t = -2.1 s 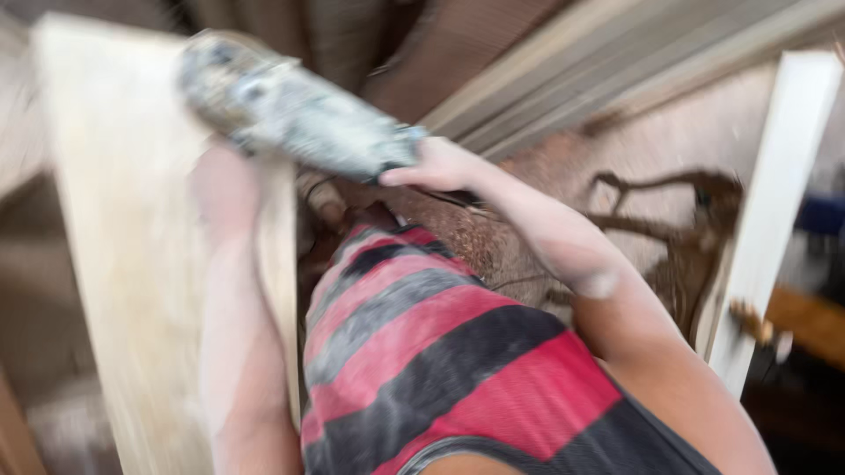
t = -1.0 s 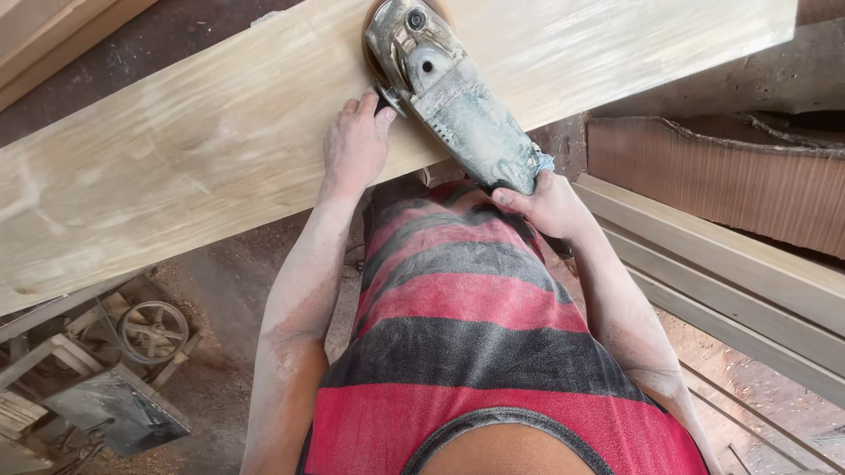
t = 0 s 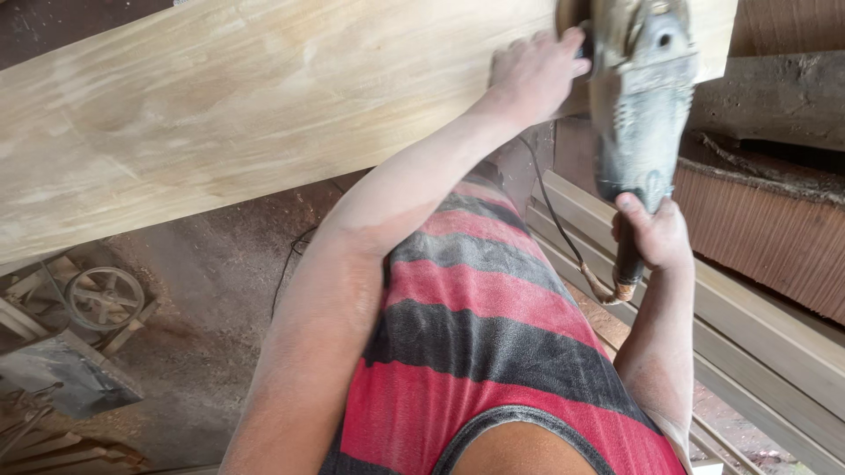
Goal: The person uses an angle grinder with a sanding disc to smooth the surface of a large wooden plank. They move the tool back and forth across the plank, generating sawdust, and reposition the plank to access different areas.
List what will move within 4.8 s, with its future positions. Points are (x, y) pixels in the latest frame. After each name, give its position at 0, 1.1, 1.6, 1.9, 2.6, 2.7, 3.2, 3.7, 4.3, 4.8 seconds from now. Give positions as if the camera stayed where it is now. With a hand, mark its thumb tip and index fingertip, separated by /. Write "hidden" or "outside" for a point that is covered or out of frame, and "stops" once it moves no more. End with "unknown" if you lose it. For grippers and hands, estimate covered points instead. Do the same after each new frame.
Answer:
dusty grey angle grinder with sanding disc: (644, 108) (492, 111) (323, 105) (284, 119) (399, 100) (390, 108) (284, 92) (328, 82) (262, 82) (141, 98)
left hand: (584, 60)/(571, 35) (426, 101)/(409, 72) (274, 111)/(255, 93) (235, 131)/(218, 113) (340, 103)/(320, 77) (328, 110)/(309, 85) (216, 97)/(189, 82) (261, 98)/(235, 88) (216, 116)/(206, 114) (96, 138)/(94, 137)
right hand: (619, 195)/(624, 209) (520, 202)/(531, 212) (373, 184)/(398, 186) (338, 196)/(368, 193) (444, 185)/(463, 189) (435, 189)/(454, 193) (323, 160)/(364, 147) (389, 152)/(418, 149) (330, 147)/(361, 140) (231, 152)/(267, 139)

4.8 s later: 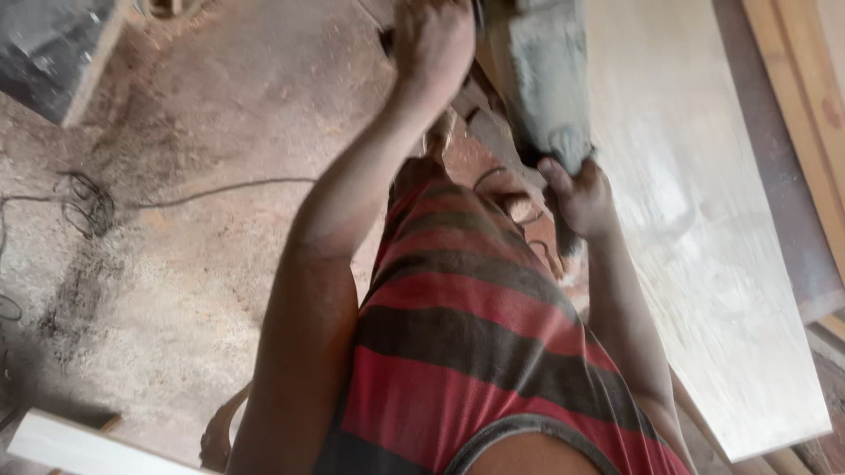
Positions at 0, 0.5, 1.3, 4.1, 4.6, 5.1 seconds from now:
dusty grey angle grinder with sanding disc: (548, 59) (596, 126) (615, 176) (579, 109) (647, 226) (672, 275)
left hand: (459, 5)/outside (515, 59)/(507, 62) (552, 101)/(541, 111) (508, 15)/(497, 6) (606, 157)/(596, 156) (637, 215)/(637, 210)
right hand: (546, 168)/(557, 180) (574, 217)/(579, 225) (581, 256)/(585, 265) (580, 174)/(575, 198) (620, 295)/(614, 305) (634, 332)/(616, 334)

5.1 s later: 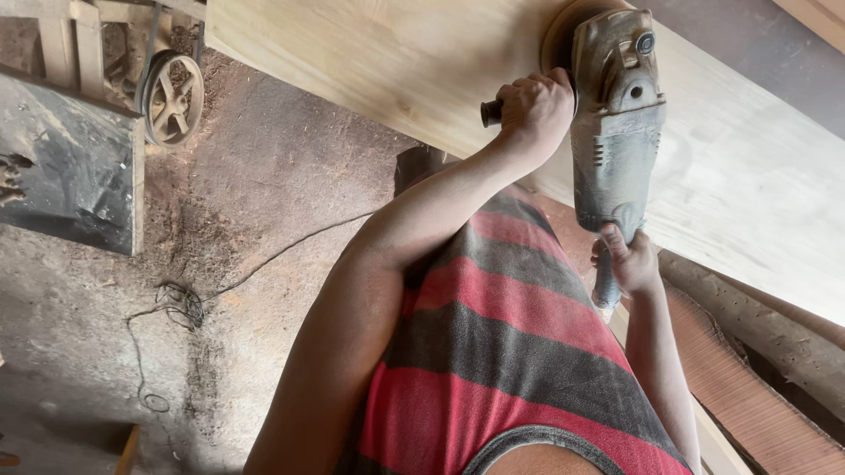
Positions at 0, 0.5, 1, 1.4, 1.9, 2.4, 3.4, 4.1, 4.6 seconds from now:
dusty grey angle grinder with sanding disc: (618, 142) (497, 86) (617, 134) (646, 137) (497, 84) (470, 75) (682, 148) (574, 134) (693, 174)
left hand: (542, 98)/(539, 93) (408, 42)/(401, 40) (544, 94)/(537, 89) (587, 80)/(580, 74) (410, 45)/(400, 32) unknown
right hand: (607, 225)/(603, 236) (512, 167)/(534, 171) (612, 218)/(615, 235) (627, 220)/(619, 226) (510, 179)/(520, 188) (491, 150)/(504, 162) (661, 232)/(650, 252) (582, 220)/(594, 233) (661, 256)/(653, 270)

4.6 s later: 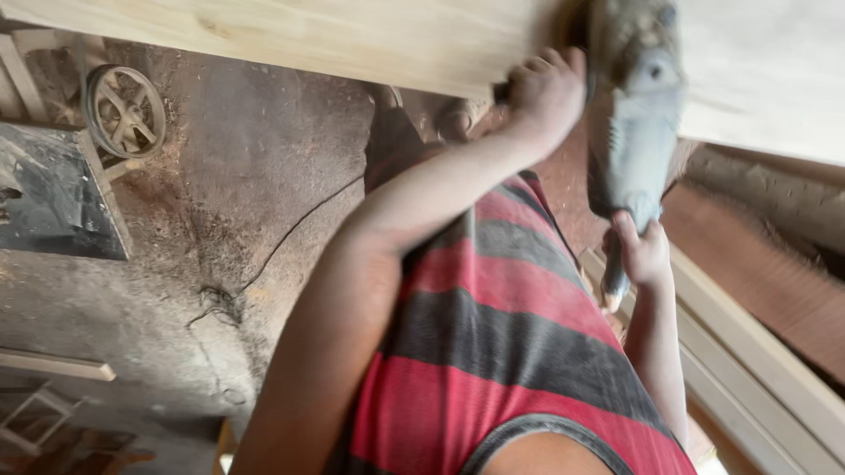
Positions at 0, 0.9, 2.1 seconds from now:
dusty grey angle grinder with sanding disc: (636, 121) (402, 34) outside
left hand: (556, 75)/(548, 70) (323, 24)/(312, 28) outside
right hand: (614, 212)/(610, 228) (438, 130)/(461, 143) (487, 0)/outside

